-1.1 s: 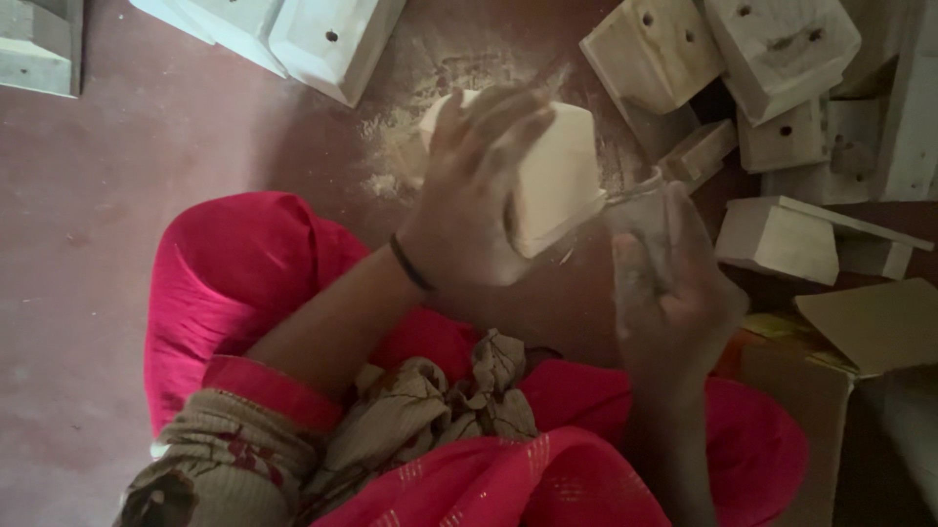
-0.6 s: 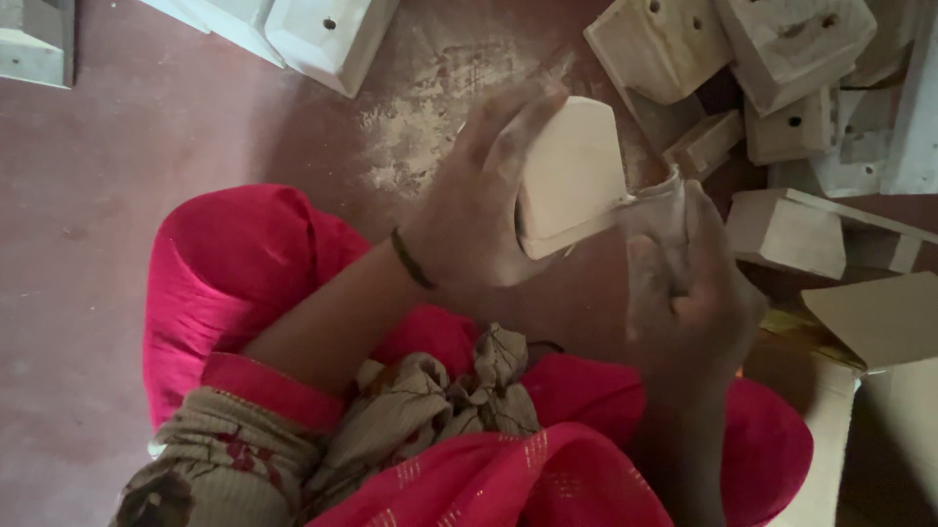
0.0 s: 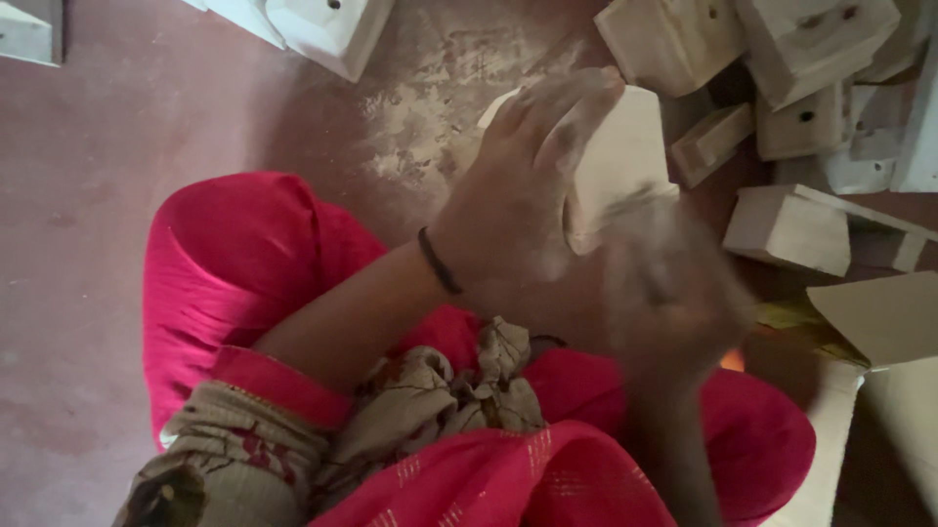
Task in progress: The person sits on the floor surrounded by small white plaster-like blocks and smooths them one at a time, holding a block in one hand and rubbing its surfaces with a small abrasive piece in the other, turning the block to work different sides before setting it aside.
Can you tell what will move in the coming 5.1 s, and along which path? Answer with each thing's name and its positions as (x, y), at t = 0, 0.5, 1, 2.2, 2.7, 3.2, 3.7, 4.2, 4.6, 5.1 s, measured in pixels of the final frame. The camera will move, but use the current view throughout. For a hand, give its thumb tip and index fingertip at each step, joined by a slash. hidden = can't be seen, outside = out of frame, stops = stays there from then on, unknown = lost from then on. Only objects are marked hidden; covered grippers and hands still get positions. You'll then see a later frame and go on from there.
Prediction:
white angular block: (613, 161) (610, 169) (606, 167) (587, 165) (601, 161) (599, 156) (600, 153) (599, 158) (602, 161) (609, 157)
folded sandpaper piece: (642, 227) (674, 215) (631, 235) (664, 211) (609, 225) (677, 199) (596, 226) (669, 196) (671, 195) (621, 228)
left hand: (614, 217)/(610, 88) (609, 214)/(620, 94) (605, 228)/(608, 101) (596, 219)/(587, 94) (603, 212)/(602, 90) (592, 208)/(593, 84) (605, 210)/(588, 73) (610, 207)/(592, 81) (603, 209)/(595, 90) (624, 209)/(606, 89)
right hand: (630, 223)/(646, 204) (652, 211)/(687, 192) (625, 244)/(653, 222) (640, 215)/(680, 195) (608, 229)/(636, 218) (643, 213)/(681, 194) (605, 222)/(630, 198) (612, 229)/(616, 214) (633, 218)/(661, 204) (619, 232)/(621, 222)

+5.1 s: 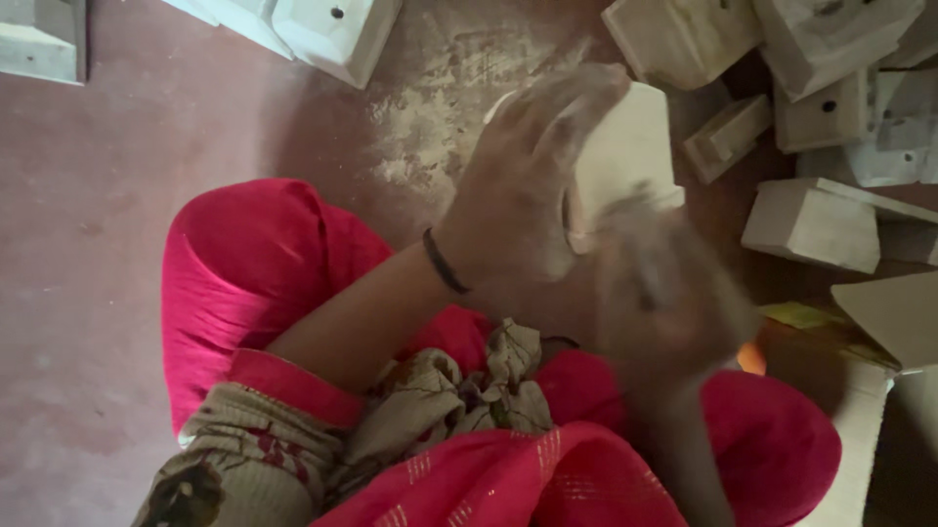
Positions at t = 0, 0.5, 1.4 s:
folded sandpaper piece: (633, 227) (667, 210) (591, 238)
left hand: (636, 208)/(613, 86) (620, 210)/(604, 81) (617, 205)/(608, 77)
right hand: (631, 231)/(633, 222) (650, 223)/(681, 200) (601, 243)/(620, 224)

